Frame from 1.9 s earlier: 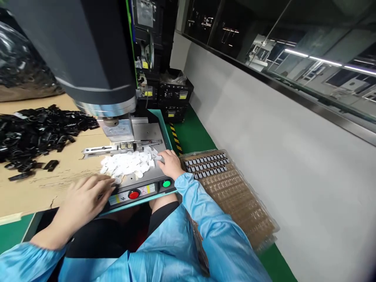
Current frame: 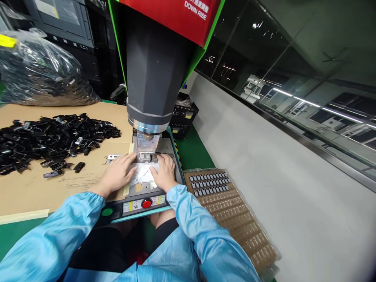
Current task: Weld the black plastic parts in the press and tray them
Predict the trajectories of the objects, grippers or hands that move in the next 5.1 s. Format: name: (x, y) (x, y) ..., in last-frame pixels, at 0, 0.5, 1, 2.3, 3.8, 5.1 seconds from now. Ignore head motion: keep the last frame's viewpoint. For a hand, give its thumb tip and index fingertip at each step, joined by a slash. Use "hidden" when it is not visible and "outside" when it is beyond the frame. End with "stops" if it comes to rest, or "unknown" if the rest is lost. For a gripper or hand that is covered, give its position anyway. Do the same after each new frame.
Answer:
small black plastic part: (79, 167) (79, 167) (79, 166) (99, 170) (148, 155) (145, 155)
left hand: (135, 167)/(137, 155) (139, 176)/(133, 162) (84, 167)/(77, 160) (97, 169)/(98, 164) (105, 185)/(108, 179) (112, 201)/(113, 180)
right hand: (150, 167)/(156, 155) (147, 172)/(156, 157) (152, 169)/(157, 157) (106, 176)/(106, 172) (148, 159)/(147, 154) (175, 188)/(174, 172)

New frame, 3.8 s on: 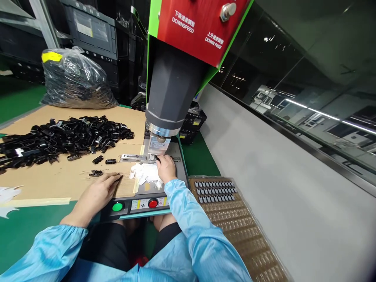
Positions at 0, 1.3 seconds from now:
left hand: (118, 182)/(121, 177) (123, 199)/(125, 179)
right hand: (157, 162)/(157, 158) (181, 192)/(181, 177)

